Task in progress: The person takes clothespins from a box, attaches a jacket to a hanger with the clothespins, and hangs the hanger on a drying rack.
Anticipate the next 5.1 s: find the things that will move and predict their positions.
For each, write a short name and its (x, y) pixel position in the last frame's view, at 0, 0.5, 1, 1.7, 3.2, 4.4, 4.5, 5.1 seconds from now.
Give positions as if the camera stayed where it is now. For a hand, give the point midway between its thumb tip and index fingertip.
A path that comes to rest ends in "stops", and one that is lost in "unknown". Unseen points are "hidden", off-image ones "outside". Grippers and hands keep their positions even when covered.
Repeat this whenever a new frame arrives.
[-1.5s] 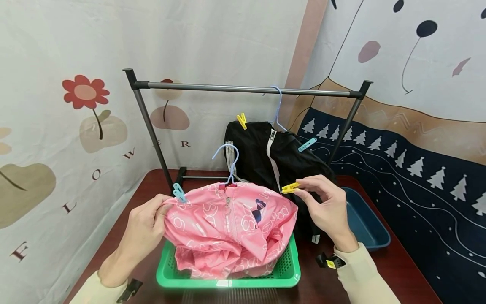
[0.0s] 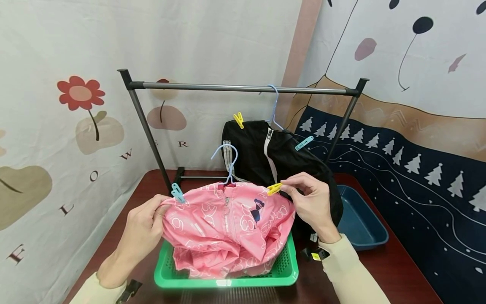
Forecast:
yellow clothespin: (274, 189) (271, 191) (269, 193) (267, 196) (271, 195) (273, 193) stops
light blue clothespin: (178, 193) (178, 193) (179, 192) (181, 192) (182, 192) (180, 186) (180, 185) (178, 181)
left hand: (165, 205) (165, 205) (165, 204) (166, 203) (168, 203) (163, 196) (163, 195) (160, 192)
right hand: (276, 186) (272, 187) (270, 188) (266, 192) (272, 195) (272, 202) (272, 203) (268, 205)

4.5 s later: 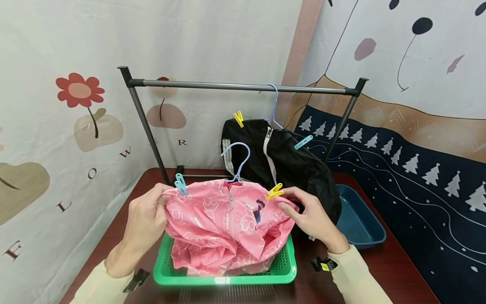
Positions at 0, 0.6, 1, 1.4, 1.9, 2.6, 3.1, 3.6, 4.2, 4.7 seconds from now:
pink jacket: (229, 225) (229, 224) (229, 223) (230, 222) (230, 219) (233, 213) (233, 212) (236, 209) (239, 205) (240, 201)
light blue hanger: (240, 166) (239, 163) (238, 159) (238, 157) (245, 150) (255, 141) (256, 138) (260, 134) (266, 130) (268, 128)
yellow clothespin: (274, 192) (275, 189) (276, 187) (279, 185) (283, 182) (288, 177) (290, 176) (293, 174) (297, 172) (299, 169)
light blue clothespin: (181, 184) (179, 180) (178, 178) (181, 177) (189, 166) (199, 153) (201, 150) (203, 145) (208, 141) (209, 136)
green plastic basket: (226, 251) (226, 251) (226, 251) (226, 251) (226, 251) (226, 251) (225, 247) (221, 243) (213, 238) (203, 237)
left hand: (164, 194) (161, 190) (162, 188) (166, 187) (157, 180) (166, 211) (168, 218) (165, 216) (155, 215) (146, 214)
right hand: (272, 202) (269, 204) (271, 202) (275, 201) (279, 199) (284, 195) (285, 194) (287, 192) (291, 189) (292, 187)

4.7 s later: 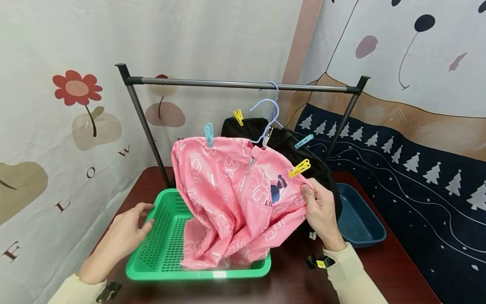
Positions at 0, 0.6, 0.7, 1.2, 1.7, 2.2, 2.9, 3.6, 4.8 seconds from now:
pink jacket: (240, 200) (243, 196) (243, 196) (244, 195) (243, 194) (244, 194) (246, 193) (246, 188) (253, 171)
light blue hanger: (268, 126) (274, 122) (274, 122) (274, 122) (273, 121) (273, 122) (269, 125) (269, 124) (279, 110)
light blue clothespin: (209, 134) (214, 128) (214, 128) (216, 127) (216, 126) (216, 128) (215, 131) (214, 129) (223, 113)
left hand: (145, 213) (137, 213) (137, 212) (136, 208) (185, 218) (226, 236) (233, 235) (220, 225) (233, 184)

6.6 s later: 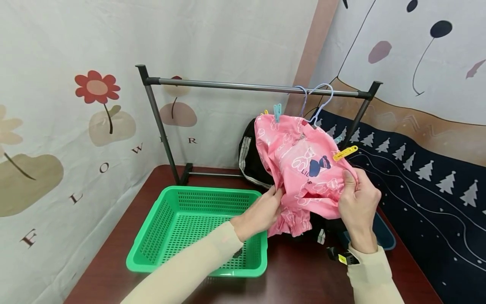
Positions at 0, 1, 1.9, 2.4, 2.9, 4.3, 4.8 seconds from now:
pink jacket: (302, 171) (287, 178) stops
light blue hanger: (320, 108) (300, 108) (295, 105) stops
yellow clothespin: (345, 153) (330, 150) (327, 147) stops
light blue clothespin: (278, 112) (260, 115) (256, 115) stops
left hand: (278, 200) (250, 222) (209, 185) (168, 151) (152, 132) (154, 124) (154, 126)
right hand: (339, 169) (324, 165) (323, 163) stops

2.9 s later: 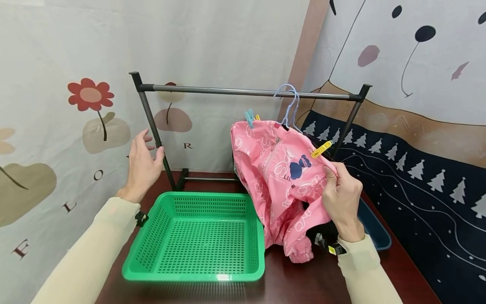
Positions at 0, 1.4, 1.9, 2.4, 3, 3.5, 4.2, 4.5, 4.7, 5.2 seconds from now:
pink jacket: (282, 182) (281, 181) (281, 181) (278, 180) (277, 172) (270, 173) (261, 177) stops
light blue hanger: (289, 108) (289, 109) (286, 108) (282, 104) (280, 97) (265, 99) (249, 107) stops
yellow clothespin: (321, 149) (322, 150) (319, 148) (315, 141) (313, 132) (297, 131) (281, 138) stops
light blue clothespin: (250, 118) (250, 119) (249, 119) (246, 116) (246, 110) (234, 113) (220, 121) stops
right hand: (318, 165) (317, 165) (317, 163) (313, 156) (311, 145) (297, 144) (282, 150) (282, 153) (283, 154) (289, 158)

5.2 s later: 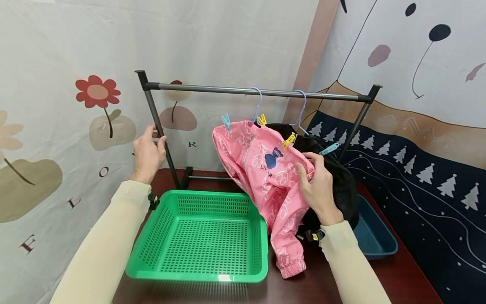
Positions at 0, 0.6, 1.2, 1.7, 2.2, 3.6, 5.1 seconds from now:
pink jacket: (267, 179) (267, 180) (266, 179) (265, 178) (264, 171) (250, 163) (243, 161)
right hand: (294, 160) (297, 167) (296, 163) (270, 215) (263, 198) (232, 196) (205, 198)

